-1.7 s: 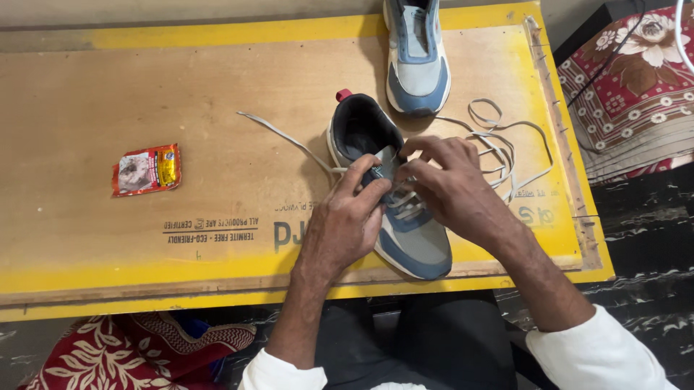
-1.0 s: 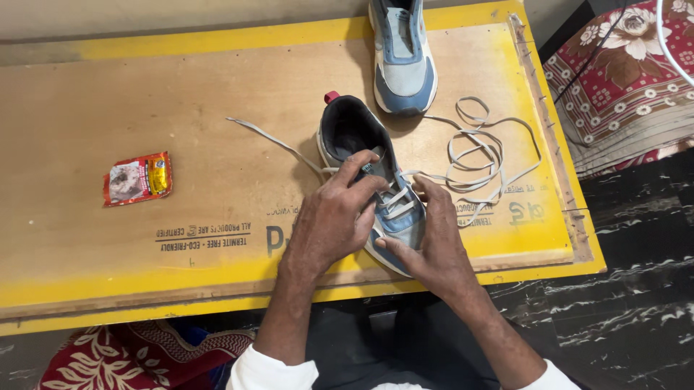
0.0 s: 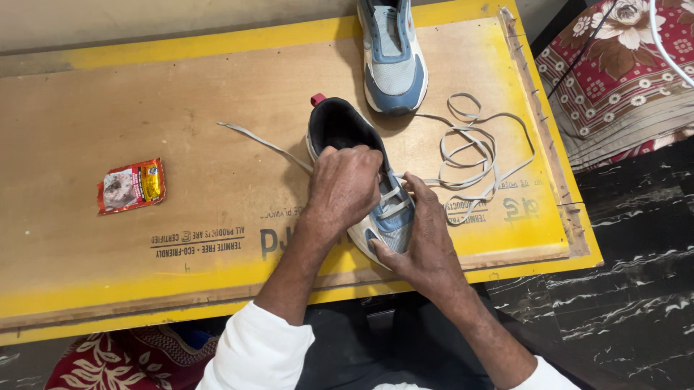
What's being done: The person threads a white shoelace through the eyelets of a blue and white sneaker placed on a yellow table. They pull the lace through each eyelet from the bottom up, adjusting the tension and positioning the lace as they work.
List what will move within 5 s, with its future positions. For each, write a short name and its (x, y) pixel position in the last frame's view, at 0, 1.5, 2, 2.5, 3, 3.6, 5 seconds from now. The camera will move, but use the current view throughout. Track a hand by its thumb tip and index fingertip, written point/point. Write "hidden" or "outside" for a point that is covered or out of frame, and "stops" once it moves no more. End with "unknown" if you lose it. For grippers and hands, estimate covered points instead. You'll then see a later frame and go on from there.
left hand: (371, 172)/(371, 172) (375, 180)/(373, 177) (376, 192)/(372, 176) (378, 192)/(373, 178) (377, 189)/(375, 177) (378, 182)/(374, 174) (377, 189)/(377, 178)
right hand: (375, 246)/(411, 176) (399, 170)/(404, 183) (404, 193)/(393, 171) (393, 167)/(401, 182) (398, 185)/(391, 168) (394, 168)/(396, 183) (390, 178)/(395, 173)

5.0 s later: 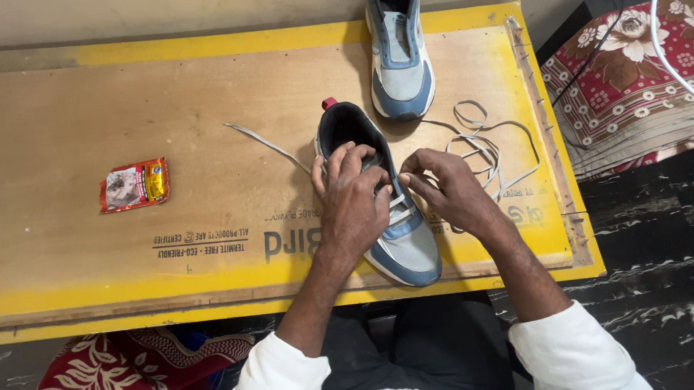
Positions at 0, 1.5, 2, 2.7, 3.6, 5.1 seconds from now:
white shoelace: (398, 198) (395, 199) (400, 199) (401, 201) (393, 200) (412, 190)
left hand: (387, 192)/(386, 181) (378, 192)/(376, 185) (392, 199)/(387, 184) (387, 192)/(384, 186) (379, 186)/(370, 185) (409, 196)/(403, 187)
right hand: (400, 181)/(405, 176) (405, 175)/(404, 186) (410, 192)/(404, 176) (409, 187)/(407, 179) (411, 172)/(414, 192) (426, 192)/(421, 191)

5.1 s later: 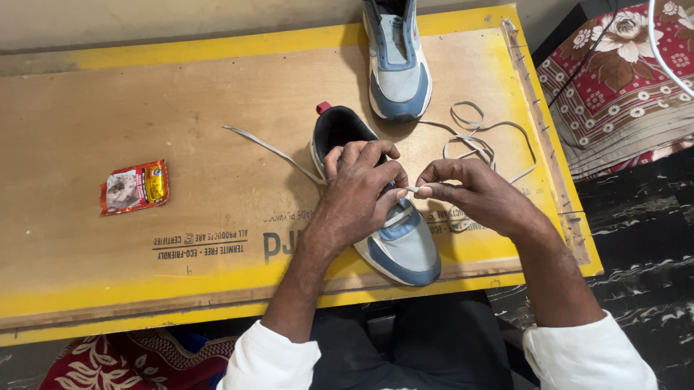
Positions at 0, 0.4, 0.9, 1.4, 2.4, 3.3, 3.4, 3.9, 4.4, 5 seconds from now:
blue and white sneaker: (384, 204) (373, 198) (373, 198) (373, 198) (373, 198) (373, 198) (373, 198) (373, 198) (373, 198) (363, 196)
white shoelace: (408, 192) (418, 194) (398, 191) (408, 201) (375, 205) (370, 208) (369, 208) (369, 203) (363, 204) (353, 205)
left hand: (405, 197)/(399, 189) (410, 205)/(402, 197) (387, 194)/(380, 190) (399, 208)/(394, 207) (336, 219)/(330, 215) (287, 219)/(276, 226) (286, 223)/(273, 229) (295, 225)/(288, 213) (364, 241)/(366, 235) (335, 204)/(334, 203)
right hand: (421, 193)/(418, 192) (434, 192)/(430, 189) (453, 184)/(449, 188) (431, 201)/(431, 192) (443, 214)/(441, 209) (442, 214)/(449, 214) (440, 213)/(442, 210) (398, 226)/(397, 220) (373, 234)/(375, 225) (387, 210)/(371, 186)

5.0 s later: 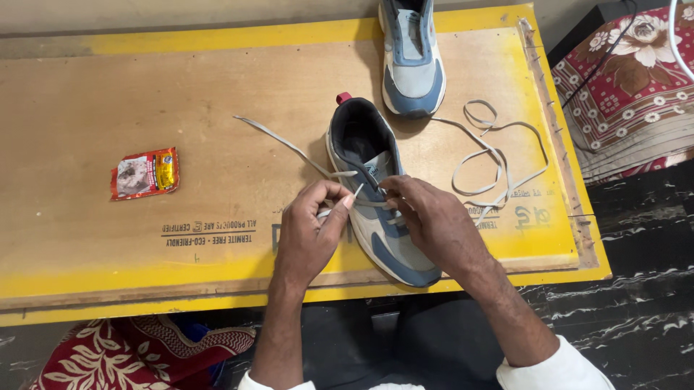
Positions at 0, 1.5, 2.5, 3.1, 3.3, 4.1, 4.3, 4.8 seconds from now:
white shoelace: (367, 200) (375, 201) (394, 195) (395, 186) (394, 187) (401, 191) (400, 191) (345, 173)
left hand: (348, 198)/(347, 198) (371, 201)/(367, 198) (374, 196)/(374, 185) (371, 200)/(376, 177) (374, 193)/(375, 178) (409, 161)/(410, 155) (401, 159)/(403, 157) (434, 168)/(432, 164)
right hand: (400, 207)/(385, 182) (389, 196)/(384, 183) (416, 160)/(410, 151) (476, 98)/(476, 102) (465, 106)/(468, 107) (421, 149)/(426, 140) (417, 157)/(424, 144) (406, 177)/(408, 158)

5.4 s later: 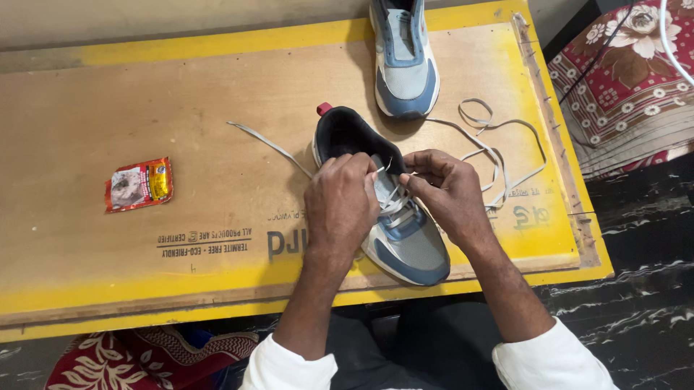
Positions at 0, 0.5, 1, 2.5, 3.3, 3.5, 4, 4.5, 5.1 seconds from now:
left hand: (374, 177)/(371, 176) (385, 175)/(381, 176) (381, 172)/(375, 145) (372, 175)/(384, 164) stops
right hand: (404, 179)/(402, 163) (403, 179)/(400, 163) (399, 179)/(396, 164) (465, 110)/(471, 115) (476, 113)/(480, 112) (481, 129)/(484, 127) (434, 152)/(434, 139) (394, 170)/(400, 165) (403, 163)/(403, 164)

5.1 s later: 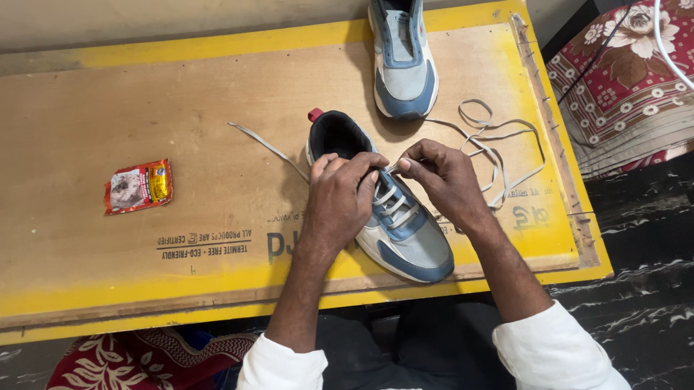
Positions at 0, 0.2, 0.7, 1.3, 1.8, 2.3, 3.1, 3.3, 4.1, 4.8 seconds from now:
white shoelace: (390, 195) (390, 194) (395, 196) (373, 199) (370, 199) (370, 200) (373, 198) (372, 195) (360, 197) (359, 203)
left hand: (375, 174)/(384, 163) (366, 177)/(382, 162) (382, 189)/(390, 164) (348, 242)/(346, 227) (326, 244)/(324, 235) (312, 244)/(308, 237) (311, 248)/(318, 226) (356, 254)/(353, 224) (345, 209)/(349, 211) (351, 201)/(354, 204)
right hand: (401, 164)/(402, 165) (402, 165)/(401, 168) (410, 188)/(421, 185) (417, 250)/(415, 236) (433, 240)/(428, 228) (460, 228)/(450, 213) (429, 229)/(421, 213) (399, 239)/(396, 224) (381, 188)/(362, 170) (369, 188)/(362, 176)

